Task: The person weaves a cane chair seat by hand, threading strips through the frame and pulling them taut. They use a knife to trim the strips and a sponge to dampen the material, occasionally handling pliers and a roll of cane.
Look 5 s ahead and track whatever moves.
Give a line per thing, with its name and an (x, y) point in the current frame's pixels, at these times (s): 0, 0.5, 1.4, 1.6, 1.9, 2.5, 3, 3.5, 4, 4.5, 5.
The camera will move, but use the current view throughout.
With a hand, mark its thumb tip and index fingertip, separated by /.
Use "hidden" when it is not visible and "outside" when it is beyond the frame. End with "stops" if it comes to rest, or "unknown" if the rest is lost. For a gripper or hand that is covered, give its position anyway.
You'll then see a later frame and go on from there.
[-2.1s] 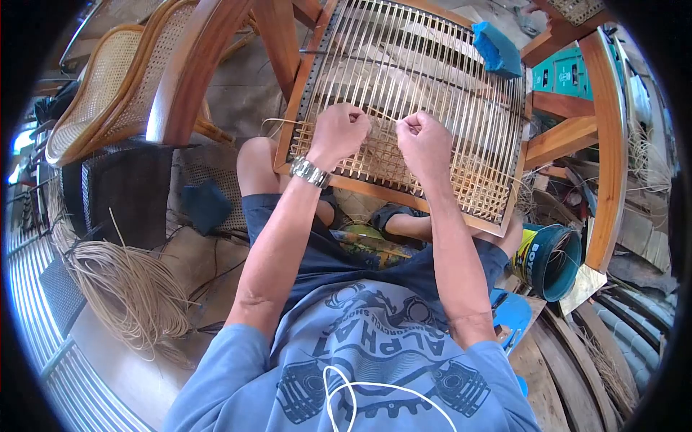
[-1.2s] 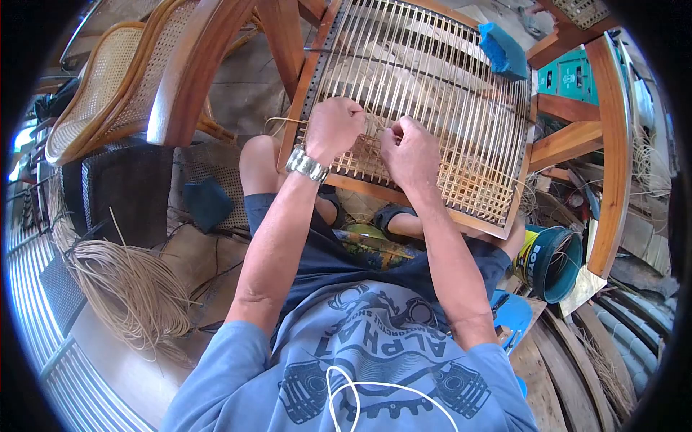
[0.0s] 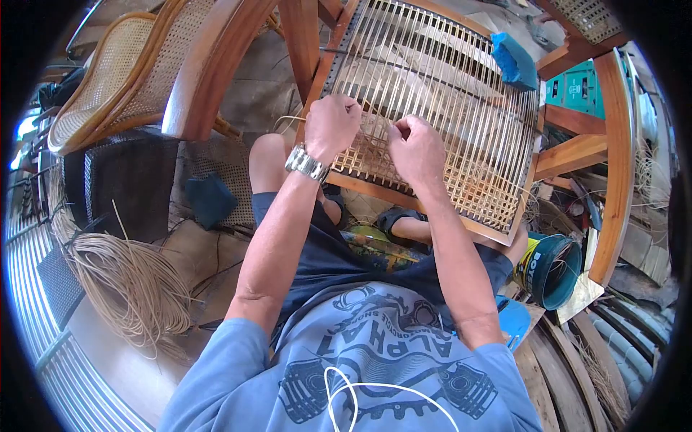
thin cane strip: (376, 117) (376, 116) (372, 114) (374, 114) (374, 112) (316, 118) (361, 113) (358, 109) (347, 108) stops
left hand: (356, 106)/(354, 109) (355, 105)/(354, 109) (341, 99)/(338, 103) (350, 94)/(347, 90) (352, 96)/(353, 93) (235, 113)/(238, 113) (339, 107)/(337, 103) (343, 106)/(337, 108) (335, 105)/(331, 106) (334, 106)/(328, 108) (326, 101)/(322, 99)
right hand: (393, 129)/(398, 131) (392, 124)/(398, 126) (398, 124)/(399, 127) (398, 125)/(397, 125) (391, 123)/(394, 123) (350, 113)/(347, 109) (383, 88)/(379, 87) (375, 113)/(374, 117) (361, 114)/(364, 117) stops

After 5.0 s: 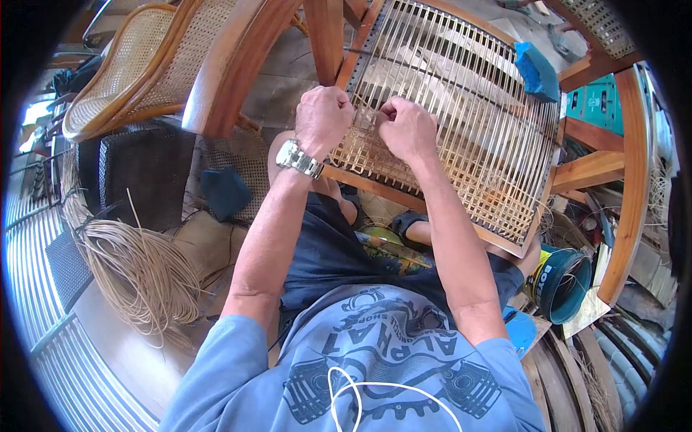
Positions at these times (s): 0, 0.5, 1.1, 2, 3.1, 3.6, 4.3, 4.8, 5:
thin cane strip: (367, 110) (370, 109) (361, 107) (452, 155) (426, 149) (482, 169) (452, 158) (450, 156) (457, 159)
left hand: (348, 102)/(344, 99) (355, 106)/(343, 101) (352, 97)/(349, 92) (331, 112)/(322, 109) (240, 94)/(235, 94) (327, 116)/(313, 115) (213, 107)/(201, 115) (296, 105)/(296, 95) (309, 108)/(306, 104)
right hand: (381, 117)/(383, 117) (381, 117)/(384, 114) (364, 112)/(379, 113) (565, 234)/(567, 230) (564, 224)/(563, 229) (581, 241)/(579, 242) (538, 222)/(547, 201) (536, 217)/(540, 208) (538, 211)/(542, 208)

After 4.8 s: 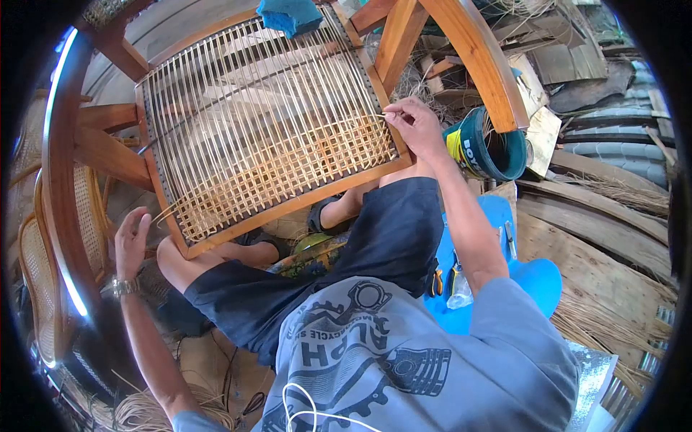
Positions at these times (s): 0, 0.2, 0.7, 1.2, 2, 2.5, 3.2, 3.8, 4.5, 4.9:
thin cane strip: (270, 148) (269, 147) (263, 149) (268, 151) (244, 161) (257, 157) (234, 169) (249, 158) (255, 155) (210, 187)
blue sponge: (289, 15) (289, 15) (289, 15) (289, 15) (289, 15) (289, 15) (266, 16) (289, 138) (178, 191) (241, 181)
left hand: (144, 219)/(141, 211) (152, 215)/(150, 212) (157, 210)/(151, 217) (137, 228)/(133, 242) (161, 210)/(154, 215) (156, 213)/(154, 218) (148, 221)/(150, 227) (148, 221)/(151, 228) (150, 219)/(150, 223) (149, 219)/(150, 222)
right hand: (389, 120)/(387, 109) (384, 114)/(386, 107) (387, 113)/(388, 108) (390, 129)/(379, 100) outside (342, 75)/(355, 59) (263, 32)/(268, 7) (309, 149)/(290, 134) (175, 216)/(185, 196) (262, 195)/(248, 167)

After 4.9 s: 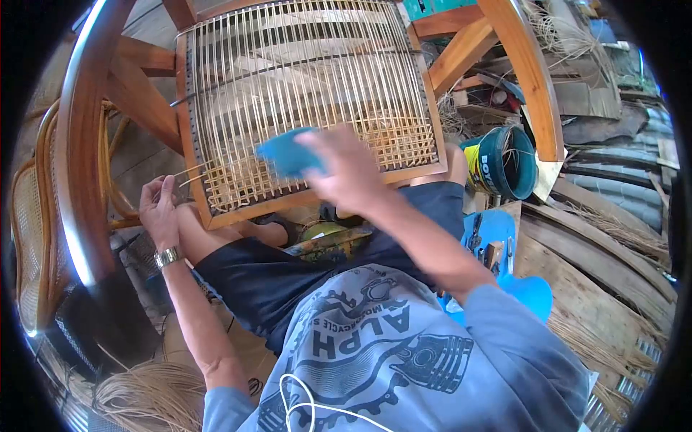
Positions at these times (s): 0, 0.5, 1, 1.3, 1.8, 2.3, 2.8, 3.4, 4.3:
thin cane strip: (243, 154) (294, 132) (284, 123) (282, 113) (276, 113) (271, 114) (264, 118) (292, 126) (304, 129)
blue sponge: (290, 152) (383, 54) (381, 8) stops
steel knife: (510, 255) (510, 255) (510, 255) (510, 255) (510, 255) (510, 255) (510, 255) (514, 259) (438, 88)
left hand: (169, 177)/(169, 181) (172, 183)/(172, 172) (177, 180)/(173, 172) (166, 183)/(163, 171) (168, 179)/(162, 175) (170, 179)/(163, 173) (173, 185)/(166, 175) (176, 176)/(169, 172) (181, 163)/(186, 166)
right hand: (313, 171)/(308, 139) (399, 66)/(413, 42) (404, 173)/(403, 148) (482, 274)/(483, 269) (480, 281)/(483, 280) (488, 282)/(490, 281) (498, 249)/(503, 245) (524, 251)/(527, 249) (470, 85)/(464, 77)

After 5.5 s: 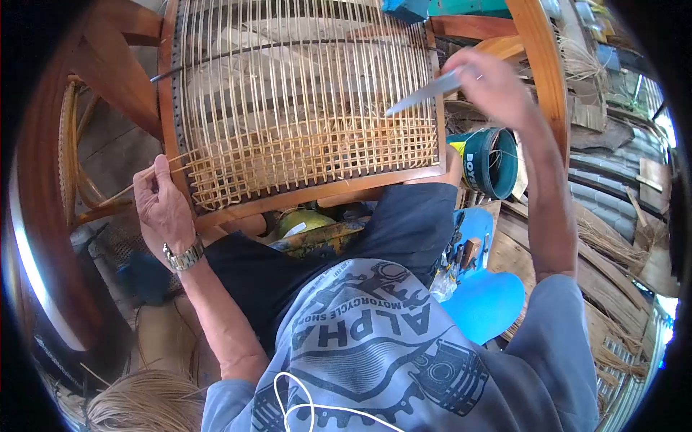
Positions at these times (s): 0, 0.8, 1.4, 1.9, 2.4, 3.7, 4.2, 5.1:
thin cane strip: (292, 124) (274, 129) (263, 134) (239, 142) (244, 140) (289, 130) (298, 127) (303, 127)
steel knife: (432, 90) (376, 90) (323, 56) (264, 106) (241, 66) (379, 94) (433, 82) (472, 96)
right hand: (462, 71)/(450, 70) (419, 67)/(404, 70) (371, 43)/(356, 46) (299, 67)/(291, 73) (300, 33)/(291, 37) (420, 69)/(410, 66) (470, 75)/(456, 67) (491, 97)/(482, 93)

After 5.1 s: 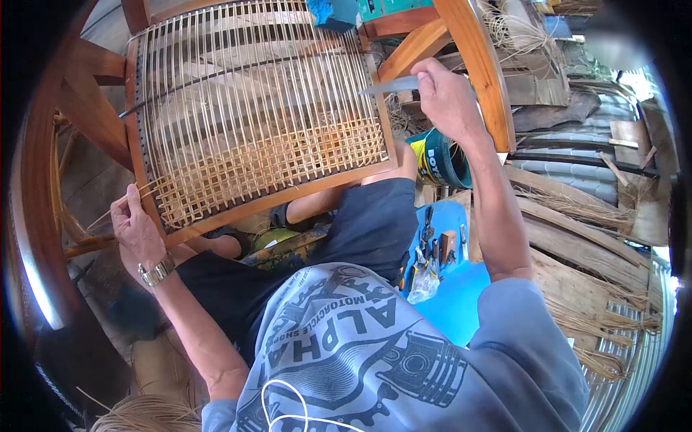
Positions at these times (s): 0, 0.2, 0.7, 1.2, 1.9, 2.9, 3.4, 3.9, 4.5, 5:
thin cane strip: (254, 144) (254, 144) (252, 142) (253, 143) (241, 147) (220, 153) (212, 155) (213, 155) (239, 149) (251, 143)
steel knife: (400, 84) (403, 83) (398, 82) (398, 77) (350, 98) (289, 100) (256, 98) (231, 102) (243, 119) (297, 103)
right hand: (419, 80)/(413, 80) (425, 78)/(419, 77) (421, 76)/(416, 74) (424, 70)/(417, 67) (381, 72)/(372, 72) (317, 71)/(309, 74) (290, 68)/(278, 72) (264, 76)/(255, 78) (270, 87)/(261, 88) (328, 75)/(317, 77)

